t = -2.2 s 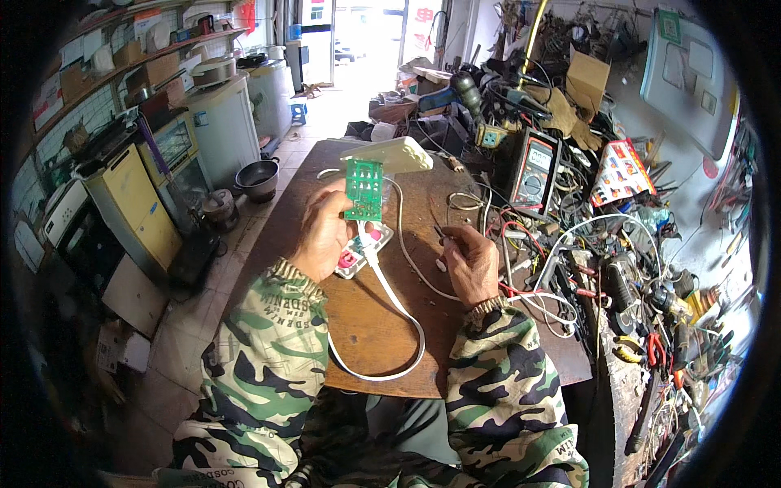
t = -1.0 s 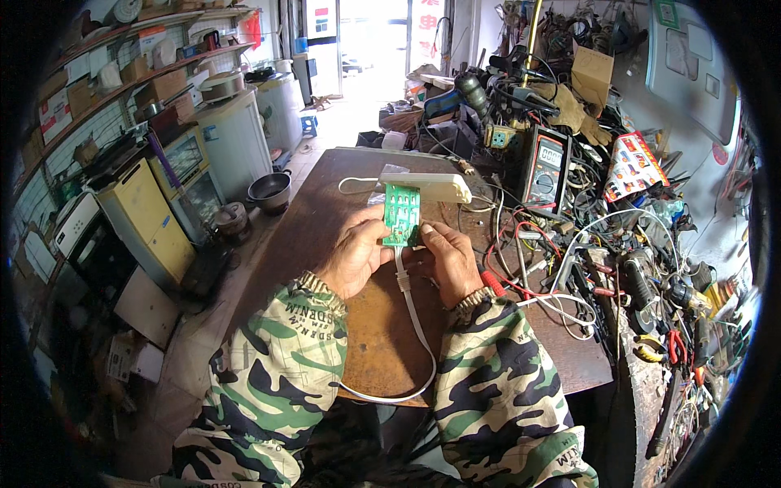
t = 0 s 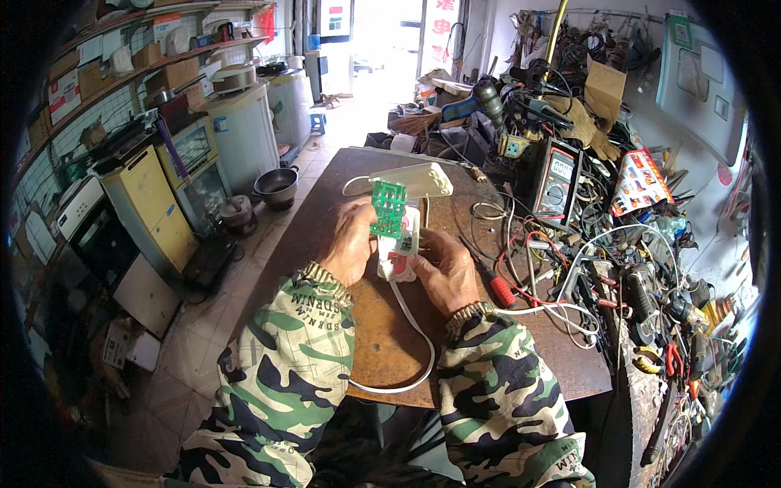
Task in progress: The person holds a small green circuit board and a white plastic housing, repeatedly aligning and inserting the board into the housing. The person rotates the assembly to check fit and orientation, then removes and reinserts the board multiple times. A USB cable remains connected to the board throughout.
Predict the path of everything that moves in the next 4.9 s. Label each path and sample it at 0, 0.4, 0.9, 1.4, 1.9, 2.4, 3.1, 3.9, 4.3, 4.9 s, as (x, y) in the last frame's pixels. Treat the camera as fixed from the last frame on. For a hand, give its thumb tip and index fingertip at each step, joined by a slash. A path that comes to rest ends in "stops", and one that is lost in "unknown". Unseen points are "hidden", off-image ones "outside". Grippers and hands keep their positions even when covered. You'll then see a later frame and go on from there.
green circuit board: (388, 209) (401, 212) (399, 221) (401, 227) (400, 228) (401, 229) (397, 221) (396, 221) (403, 220) (407, 222)
white plastic housing shell: (414, 182) (430, 188) (429, 198) (431, 206) (430, 207) (430, 208) (426, 197) (423, 197) (432, 197) (439, 198)
white housing cover with pink labels: (399, 248) (415, 247) (430, 241) (428, 242) (423, 244) (424, 245) (418, 247) (416, 248) (411, 264) (413, 270)
white power cable: (428, 344) (426, 352) (425, 356) (422, 359) (423, 361) (423, 363) (425, 357) (425, 354) (428, 357) (430, 361)
left hand: (381, 212)/(399, 204) (391, 214)/(409, 204) (389, 221)/(406, 214) (392, 227)/(409, 223) (392, 228)/(408, 220) (393, 230)/(410, 223) (388, 223)/(407, 214) (387, 220)/(404, 216) (394, 218)/(410, 211) (398, 225)/(416, 212)
right hand: (412, 259)/(420, 236) (426, 249)/(423, 240) (445, 236)/(439, 230) (437, 237)/(433, 233) (432, 243)/(428, 237) (432, 241)/(429, 237) (427, 249)/(426, 241) (425, 249)/(428, 240) (422, 254)/(425, 247) (428, 248)/(427, 241)

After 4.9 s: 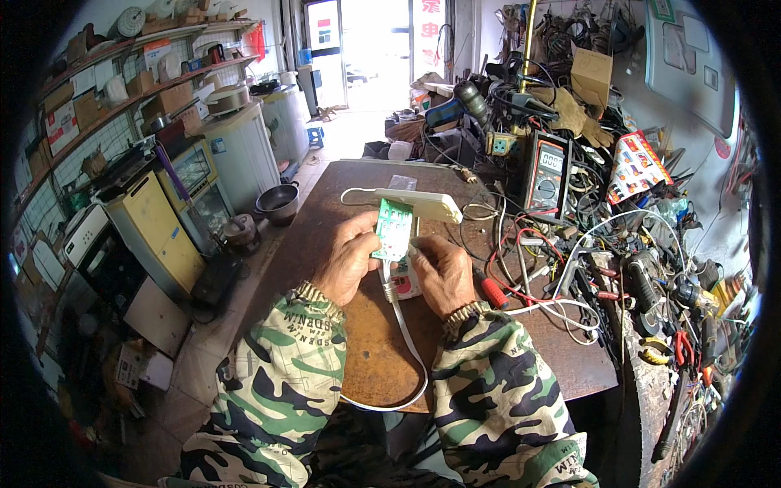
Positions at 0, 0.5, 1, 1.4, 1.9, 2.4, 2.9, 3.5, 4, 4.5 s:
green circuit board: (393, 231) (398, 229) (398, 230) (399, 231) (396, 231) (398, 230) (396, 231) (397, 230) (409, 230) (405, 228)
left hand: (382, 235)/(400, 220) (382, 242)/(400, 216) (381, 243)/(402, 217) (382, 243)/(402, 217) (377, 243)/(397, 218) (380, 244)/(400, 217) (380, 244)/(399, 217) (381, 244)/(400, 216) (396, 243)/(404, 221) (393, 240)/(395, 214)
right hand: (417, 254)/(416, 248) (417, 252)/(414, 247) (418, 250)/(416, 242) (419, 250)/(416, 243) (415, 250)/(413, 244) (416, 251)/(414, 244) (416, 249)/(414, 244) (416, 252)/(419, 238) (400, 255)/(407, 245) (417, 251)/(399, 244)

